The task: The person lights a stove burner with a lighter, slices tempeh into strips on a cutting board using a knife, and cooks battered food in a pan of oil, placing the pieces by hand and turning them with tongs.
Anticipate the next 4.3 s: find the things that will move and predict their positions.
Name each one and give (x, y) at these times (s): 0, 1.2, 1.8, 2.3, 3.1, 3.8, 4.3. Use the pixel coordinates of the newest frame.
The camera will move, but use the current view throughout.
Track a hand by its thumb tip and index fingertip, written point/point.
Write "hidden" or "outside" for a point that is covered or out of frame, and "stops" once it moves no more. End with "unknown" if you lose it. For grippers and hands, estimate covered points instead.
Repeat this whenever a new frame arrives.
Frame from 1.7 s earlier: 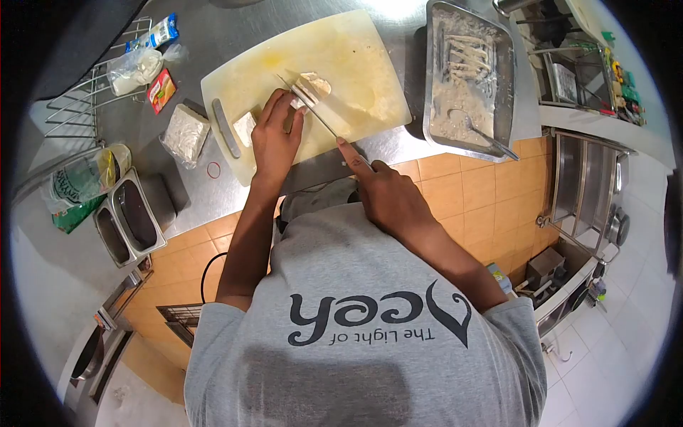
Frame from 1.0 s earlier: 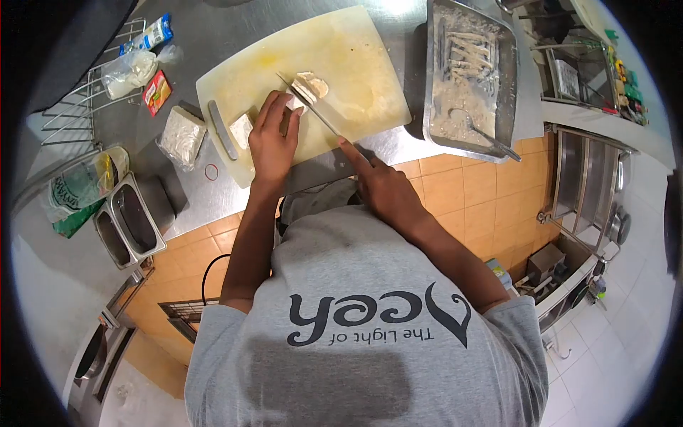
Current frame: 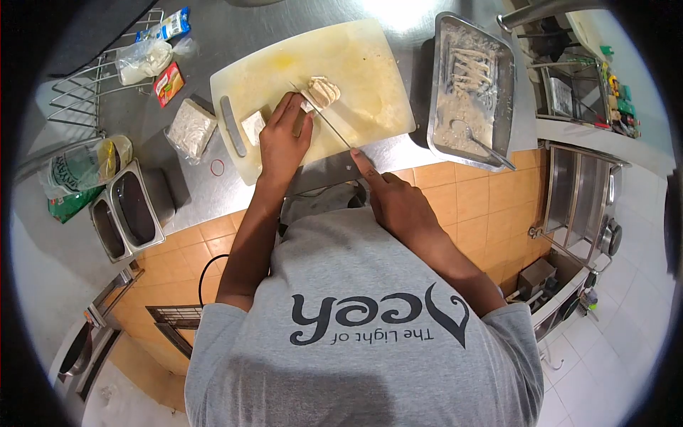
right hand: (376, 197)/(357, 152) (366, 185)/(351, 142) (369, 182)/(357, 143) (370, 187)/(353, 148) (363, 192)/(348, 148) (359, 183)/(345, 141) (362, 183)/(354, 145)

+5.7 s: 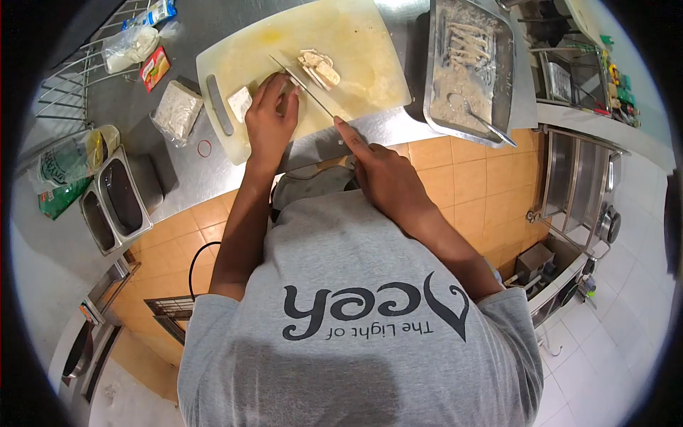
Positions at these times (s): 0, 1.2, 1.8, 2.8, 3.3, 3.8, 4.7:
kitchen knife: (322, 107) (323, 107) (327, 111) (342, 96) (326, 109) stops
right hand: (361, 165)/(343, 120) (353, 159)/(339, 116) (361, 165)/(345, 124) (372, 156)/(365, 116) (361, 157)/(346, 120) (355, 162)/(344, 119) (357, 164)/(347, 122)

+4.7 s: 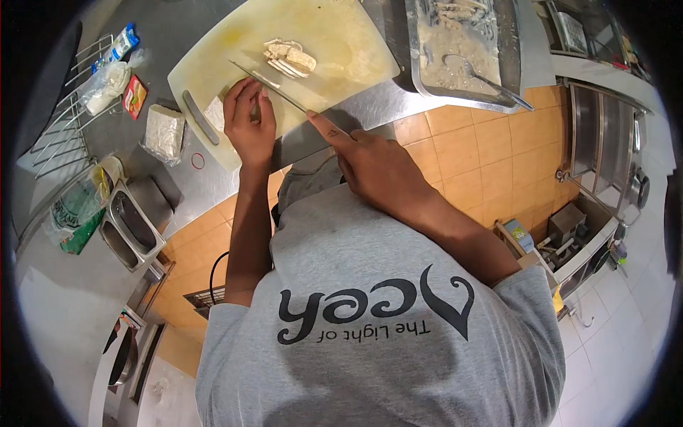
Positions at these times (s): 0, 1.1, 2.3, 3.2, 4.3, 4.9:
kitchen knife: (296, 105) (291, 100) (297, 91) (316, 92) (363, 70) (354, 69)
left hand: (264, 93)/(258, 83) (265, 89)/(258, 80) (262, 91)/(253, 79) (264, 107)/(247, 86) (262, 101)/(259, 82) (236, 90)/(227, 65)
right hand: (341, 157)/(320, 114) (340, 152)/(316, 108) (344, 136)/(316, 97) (362, 144)/(346, 103) (402, 126)/(389, 84) (386, 128)/(379, 83)

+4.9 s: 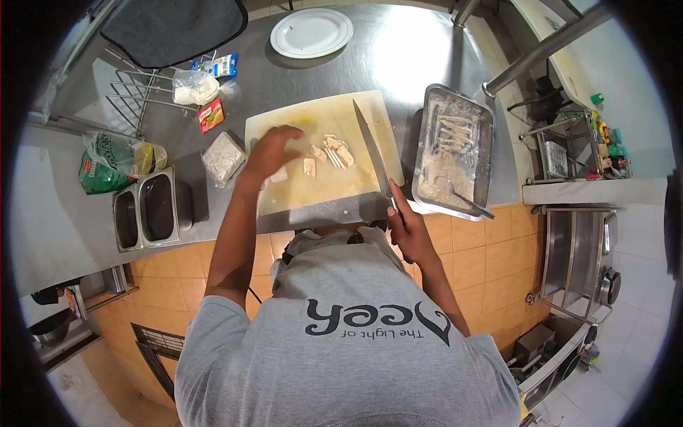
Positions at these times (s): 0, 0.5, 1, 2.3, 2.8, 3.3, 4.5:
kitchen knife: (380, 171) (322, 188) (303, 198) (305, 199) (305, 197) (304, 193) (298, 196)
left hand: (298, 157)/(299, 136) (286, 179)/(274, 158) (280, 179)/(277, 166) (280, 179)/(277, 167) (281, 179)/(277, 166) (281, 179)/(277, 167) (277, 183)/(276, 169)
right hand: (389, 213)/(392, 184) (346, 229)/(337, 198) (330, 241)/(316, 208) (330, 243)/(319, 209) (329, 243)/(319, 208) (324, 232)/(316, 202) (326, 243)/(309, 209)

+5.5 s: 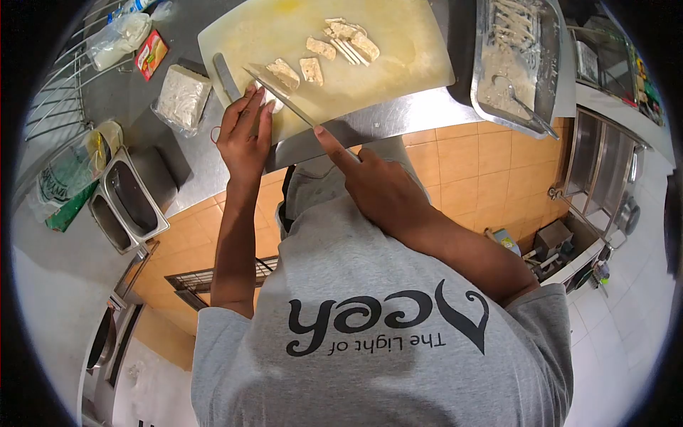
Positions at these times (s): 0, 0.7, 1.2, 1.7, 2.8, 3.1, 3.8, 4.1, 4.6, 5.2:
kitchen knife: (303, 116) (295, 106) (306, 120) (305, 126) (306, 126) (303, 121) (293, 106) (315, 125) (307, 136) (301, 137)
right hand: (356, 176)/(326, 129) (342, 160)/(316, 113) (357, 184)/(332, 131) (359, 189)/(329, 138) (354, 190)/(328, 142) (348, 182)/(324, 134) (343, 163)/(316, 117) (361, 177)/(338, 132) (357, 196)/(332, 148) (349, 205)/(326, 153)

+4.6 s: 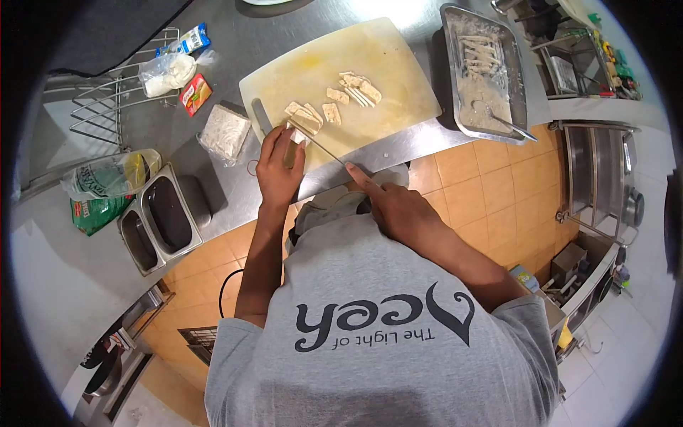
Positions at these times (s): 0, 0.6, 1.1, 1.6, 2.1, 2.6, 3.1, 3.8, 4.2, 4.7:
kitchen knife: (333, 156) (329, 157) (328, 157) (325, 152) (317, 141) (317, 143) (341, 160) (327, 158) stops
right hand: (375, 205)/(353, 163) (369, 214)/(348, 169) (368, 213)/(347, 167) (363, 204)/(345, 160) (353, 188)/(333, 149) (354, 188)/(334, 151) (383, 219)/(365, 174) (366, 211)/(346, 167) stops

